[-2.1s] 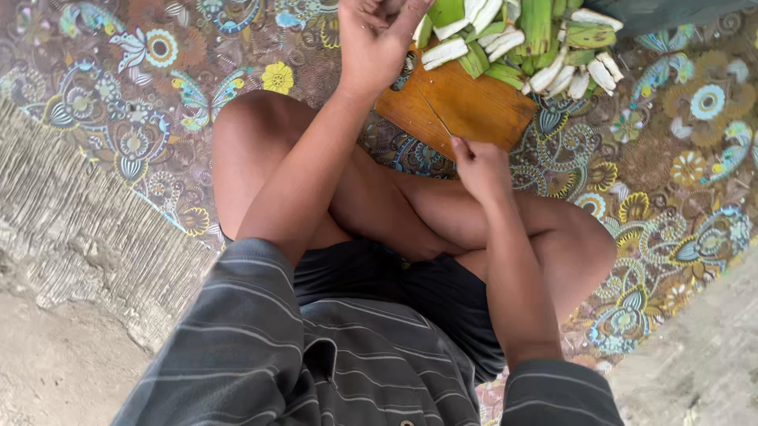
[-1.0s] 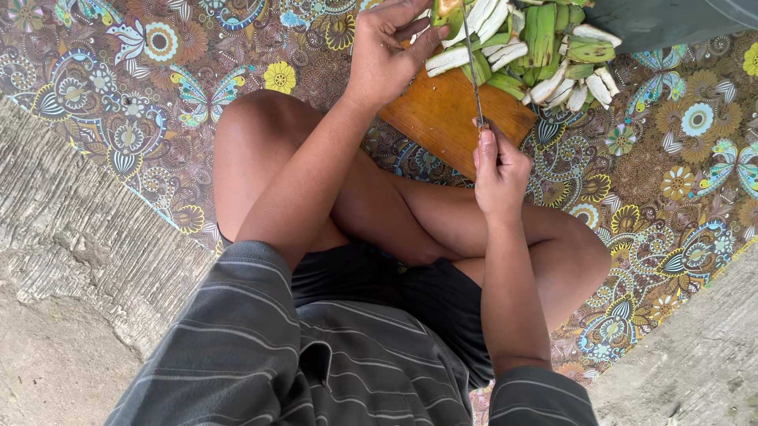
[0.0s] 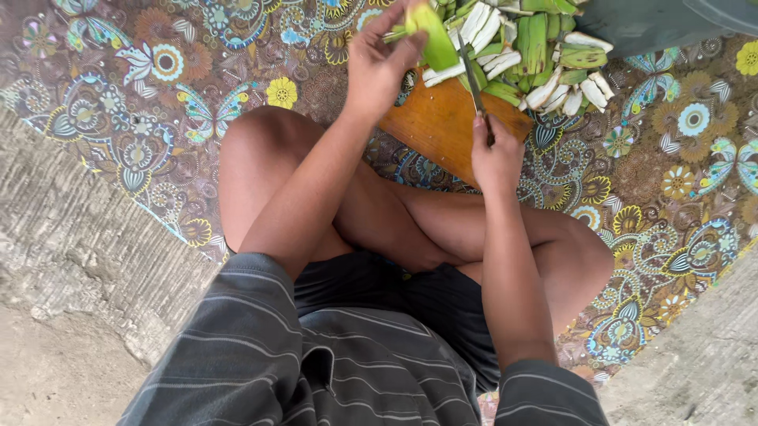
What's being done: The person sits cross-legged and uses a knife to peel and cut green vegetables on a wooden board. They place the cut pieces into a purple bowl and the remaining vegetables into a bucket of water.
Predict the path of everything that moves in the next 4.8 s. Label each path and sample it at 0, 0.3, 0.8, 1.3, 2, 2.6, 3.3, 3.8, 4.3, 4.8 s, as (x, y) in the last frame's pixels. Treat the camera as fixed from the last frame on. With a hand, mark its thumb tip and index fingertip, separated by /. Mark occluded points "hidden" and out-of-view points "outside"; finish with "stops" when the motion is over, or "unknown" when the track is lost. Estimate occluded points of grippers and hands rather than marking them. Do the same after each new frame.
knife with wooden handle: (474, 89) (495, 103) (497, 80) stops
short green banana: (432, 38) (449, 60) (479, 123) (476, 124) (489, 119) (494, 120) (486, 111) (483, 108) (495, 112) (490, 111)
left hand: (424, 36)/(416, 8) (433, 67)/(430, 47) (486, 119)/(467, 127) (476, 109)/(465, 127) (482, 123)/(463, 136) (488, 120)/(468, 143) (480, 117)/(463, 141) (469, 112)/(452, 138) (491, 118)/(466, 139) (483, 121)/(463, 133)
right hand: (480, 120)/(476, 128) (505, 109)/(494, 94) (505, 112)/(488, 101) (501, 105)/(475, 108) (525, 105)/(491, 93) (536, 109)/(503, 80) (528, 99)/(486, 105) (517, 94)/(473, 96) (537, 97)/(510, 81) (517, 96)/(495, 84)

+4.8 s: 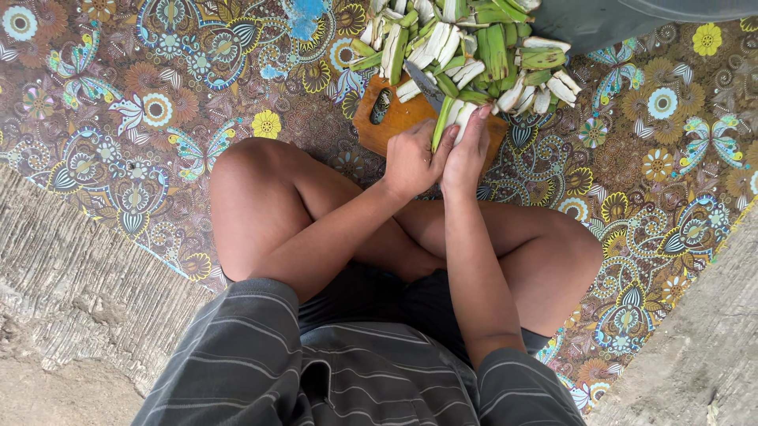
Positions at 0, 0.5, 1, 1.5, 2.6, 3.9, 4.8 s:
short green banana: (462, 121) (457, 121) (455, 123) (460, 131) (444, 116) (460, 132) (460, 127)
left hand: (456, 130)/(440, 143) (448, 130)/(436, 135) (443, 125)/(434, 135) (445, 150)/(440, 144) (431, 109)/(427, 132) (447, 143)/(440, 136) (442, 139)/(445, 144)
right hand: (485, 104)/(464, 96) (474, 104)/(445, 114) (479, 102)/(444, 104) (489, 110)/(443, 123) (471, 100)/(443, 107) (501, 104)/(453, 115) (508, 106)/(467, 98)

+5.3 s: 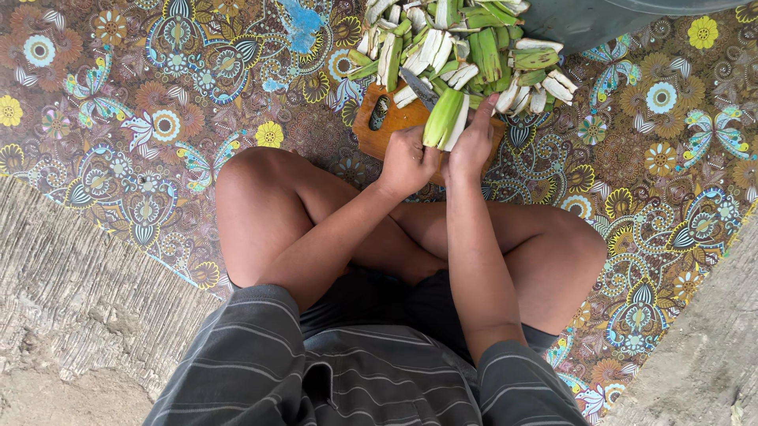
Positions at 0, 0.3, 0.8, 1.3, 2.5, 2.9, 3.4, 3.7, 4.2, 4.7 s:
short green banana: (451, 120) (457, 126) (434, 121) (437, 109) (439, 110) (435, 116) (441, 110) (468, 116) (514, 121) (492, 123)
wide piece of green banana peel: hidden hidden hidden hidden hidden hidden hidden (452, 92) (453, 15) (444, 18)
left hand: (433, 140)/(433, 149) (444, 137)/(441, 148) (425, 139)/(429, 145) (428, 126)/(421, 143) (436, 101)/(430, 116) (438, 102)/(428, 110) (444, 101)/(434, 101) (455, 83)/(452, 99) (468, 15)/(469, 20) (482, 129)/(470, 136)
right hand: (494, 95)/(465, 109) (493, 98)/(459, 111) (464, 92)/(445, 115) (470, 97)/(447, 97) (453, 112)/(455, 97) (461, 114)/(448, 98) (462, 104)/(453, 96) (491, 98)/(477, 85) (539, 118)/(540, 101) (516, 118)/(491, 100)

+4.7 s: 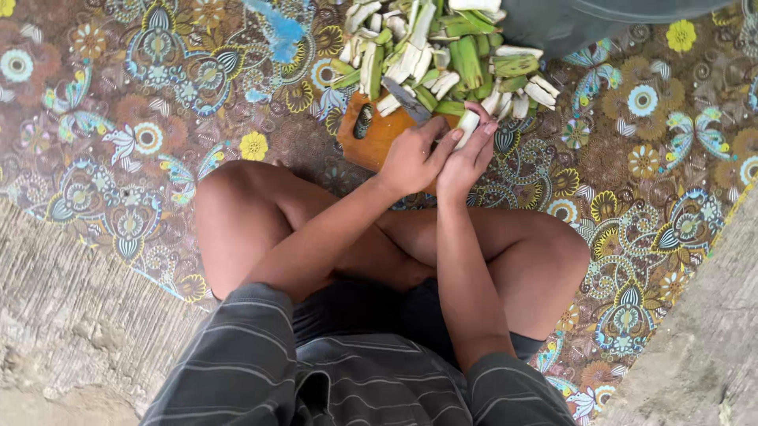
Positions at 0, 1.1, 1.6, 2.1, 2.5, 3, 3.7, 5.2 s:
short green banana: (467, 128) (437, 127) (445, 125) (444, 129) (422, 127) (404, 137) (429, 127) (444, 122)
strip of green banana peel: hidden hidden hidden hidden hidden hidden (428, 118) (410, 71)
left hand: (457, 135)/(447, 141) (433, 122)/(429, 137) (438, 131)/(435, 150) (432, 126)/(422, 162) (424, 108)/(427, 139) (400, 86)/(408, 101) (421, 127)/(434, 111) (400, 88)/(405, 80)
right hand: (490, 122)/(465, 105) (460, 107)/(424, 108) (470, 107)/(436, 110) (473, 105)/(440, 106) (442, 116)/(430, 92) (400, 141)/(405, 119) (439, 126)/(444, 94) (447, 122)/(454, 105)

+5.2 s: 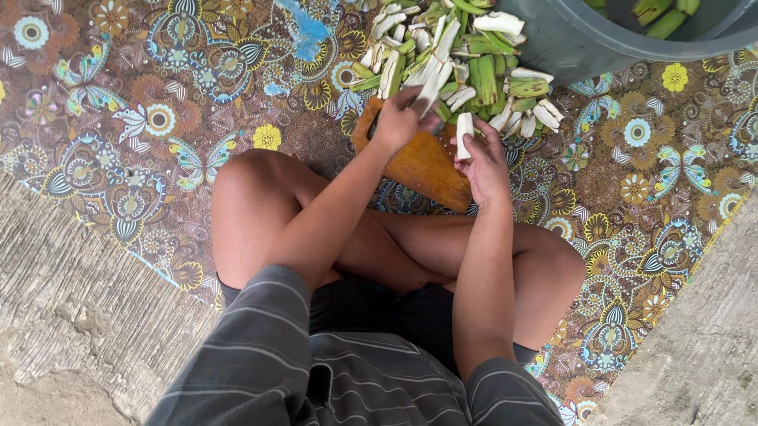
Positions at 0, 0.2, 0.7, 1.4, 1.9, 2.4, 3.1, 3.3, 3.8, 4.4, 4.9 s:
short green banana: (464, 135) (480, 133) (451, 133) (432, 108) outside outside hidden hidden hidden hidden hidden
strip of green banana peel: (432, 85) (460, 25) (452, 20) (452, 20) (452, 20) (452, 20) hidden hidden hidden hidden hidden
left hand: (425, 99)/(430, 92) (466, 29)/(440, 36) (445, 114)/(438, 118) (423, 117)/(419, 99) outside outside outside outside outside outside outside
right hand: (464, 136)/(471, 121) (479, 135)/(485, 123) (445, 139)/(454, 120) (462, 127)/(472, 110) (459, 130)/(455, 124) (504, 95)/(507, 72) outside outside outside outside outside

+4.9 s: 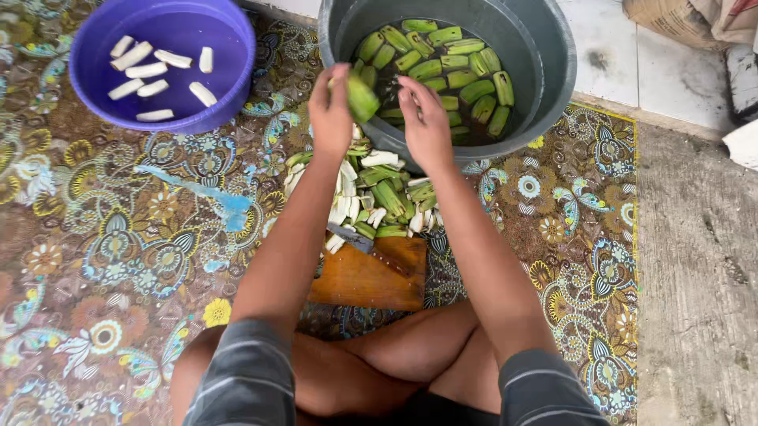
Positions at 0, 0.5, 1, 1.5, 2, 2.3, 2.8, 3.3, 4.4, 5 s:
knife with wooden handle: (367, 247) (365, 242) (379, 233) (379, 214) (379, 217) (395, 214) (378, 235) (397, 216) (402, 215) (392, 224)
short green banana: (358, 95) (314, 258) (305, 240) (336, 245) (352, 256) (359, 246) (343, 253) (354, 256) (358, 254) (351, 251)
left hand: (340, 73)/(351, 68) (318, 250)/(308, 241) (305, 231)/(297, 226) (335, 262)/(330, 238) (351, 253)/(343, 241) (352, 251)/(345, 233) (357, 254)/(349, 231) (357, 252)/(360, 235) (355, 249)/(360, 234) (344, 253)/(347, 226)
right hand: (404, 93)/(399, 79) (385, 257)/(397, 246) (388, 250)/(393, 242) (387, 246)/(393, 248) (362, 267)/(375, 260) (370, 261)/(384, 254) (357, 275)/(362, 264) (366, 266)/(384, 257) (371, 262)/(387, 254) (361, 269)/(379, 262)

